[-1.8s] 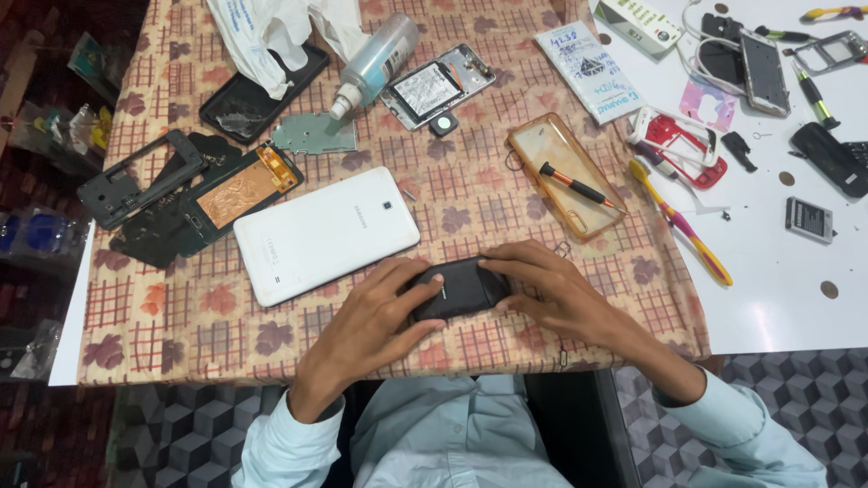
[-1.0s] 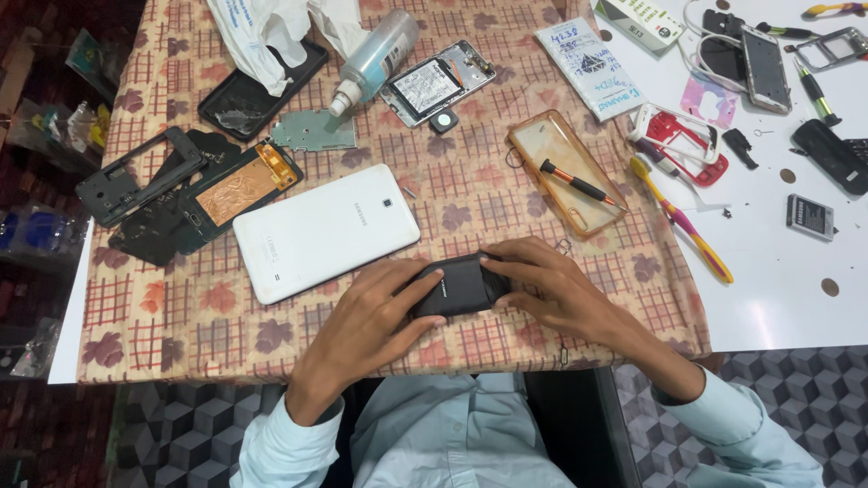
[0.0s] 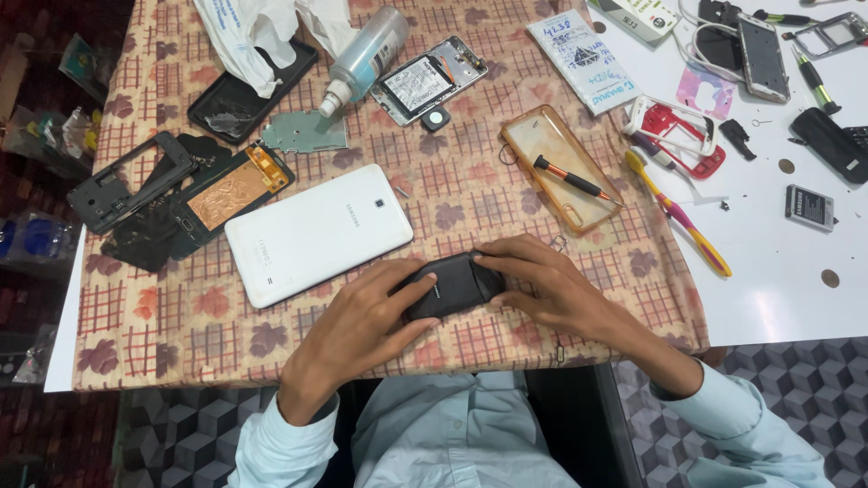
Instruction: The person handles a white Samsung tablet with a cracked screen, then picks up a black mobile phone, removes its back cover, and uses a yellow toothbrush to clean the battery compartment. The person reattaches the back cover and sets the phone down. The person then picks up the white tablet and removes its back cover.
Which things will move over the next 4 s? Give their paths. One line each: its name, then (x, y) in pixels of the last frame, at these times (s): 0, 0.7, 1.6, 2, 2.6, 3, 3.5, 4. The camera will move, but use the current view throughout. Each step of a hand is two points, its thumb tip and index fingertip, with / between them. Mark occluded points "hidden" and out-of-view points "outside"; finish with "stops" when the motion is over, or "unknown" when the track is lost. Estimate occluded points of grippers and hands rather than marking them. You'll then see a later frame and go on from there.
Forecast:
left hand: (429, 325)/(428, 279) (435, 322)/(436, 278) (435, 318)/(432, 276) (438, 320)/(437, 278) (447, 322)/(447, 273) (473, 314)/(461, 263) stops

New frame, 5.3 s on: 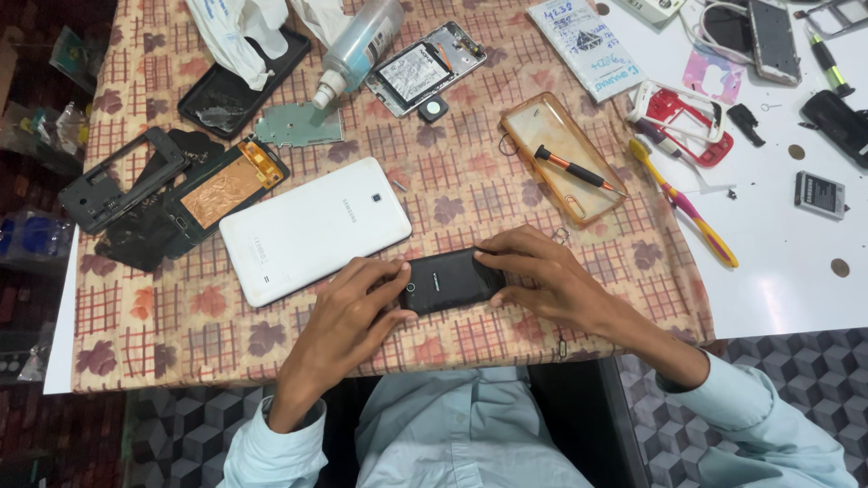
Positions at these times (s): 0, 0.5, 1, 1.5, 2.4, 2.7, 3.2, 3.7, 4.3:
black mobile phone: (452, 281) (451, 280) (451, 280) (450, 278) (447, 278) (447, 276) (447, 277) (437, 312) (433, 290)
left hand: (414, 317)/(407, 270) (407, 324)/(399, 263) (410, 316)/(407, 272) (418, 320)/(414, 263) (419, 290)/(415, 265) (415, 290)/(415, 268) (418, 287)/(414, 265) (435, 298)/(422, 286) (426, 275)/(413, 267)
right hand: (500, 306)/(477, 257) (497, 305)/(478, 256) (496, 305)/(477, 255) (491, 313)/(475, 258) (485, 282)/(477, 262) (482, 285)/(475, 264) (477, 288)/(472, 267) (459, 324)/(458, 302) (453, 334)/(443, 268)

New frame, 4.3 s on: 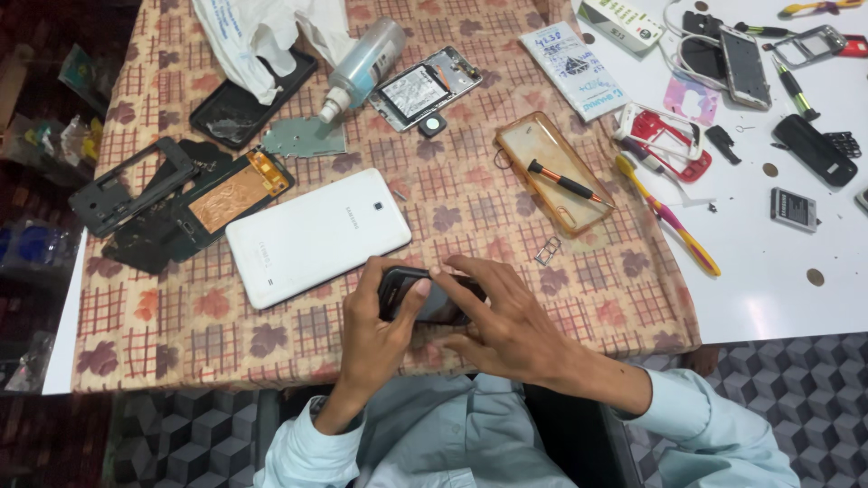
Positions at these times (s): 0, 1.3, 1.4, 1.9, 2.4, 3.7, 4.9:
black mobile phone: (431, 297) (474, 263) (473, 263) (481, 260) (465, 177) (458, 165) (463, 166)
Samsung tablet: (317, 239) (317, 239) (317, 239) (321, 239) (317, 244) (415, 290) (413, 294)
left hand: (425, 282)/(412, 274) (396, 296)/(385, 256) (403, 299)/(393, 256) (355, 290)/(316, 211) (335, 292)/(304, 194) (420, 343)/(415, 243) (154, 264)/(226, 242)
right hand: (450, 341)/(441, 274) (475, 295)/(477, 231) (475, 296)/(476, 233) (484, 292)/(481, 233) (470, 207)/(466, 155) (482, 223)/(480, 174) (476, 337)/(428, 249)

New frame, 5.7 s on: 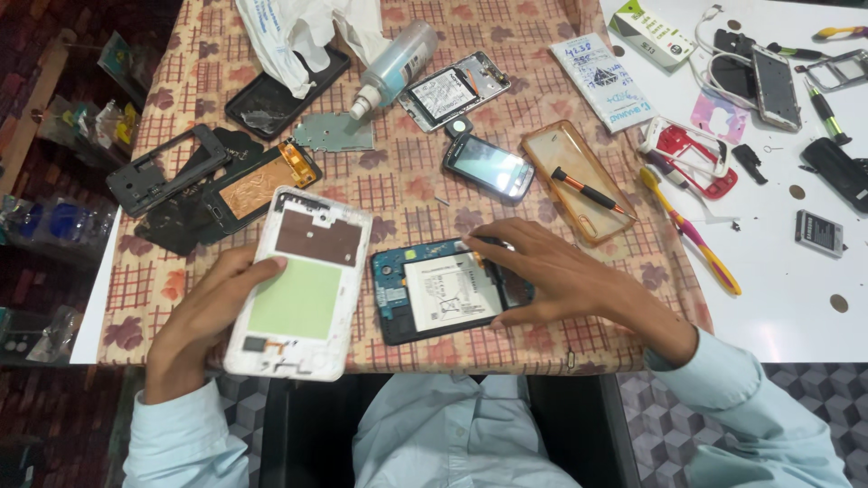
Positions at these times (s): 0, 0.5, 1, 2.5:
white tablet back cover: (300, 285) (321, 257) (311, 254) (311, 254)
left hand: (274, 262)/(280, 264) (293, 245)/(263, 210) (420, 311)/(408, 265) (386, 295)/(386, 252)
right hand: (500, 327)/(468, 236) (514, 327)/(489, 242) (508, 326)/(489, 249) (437, 328)/(409, 284)

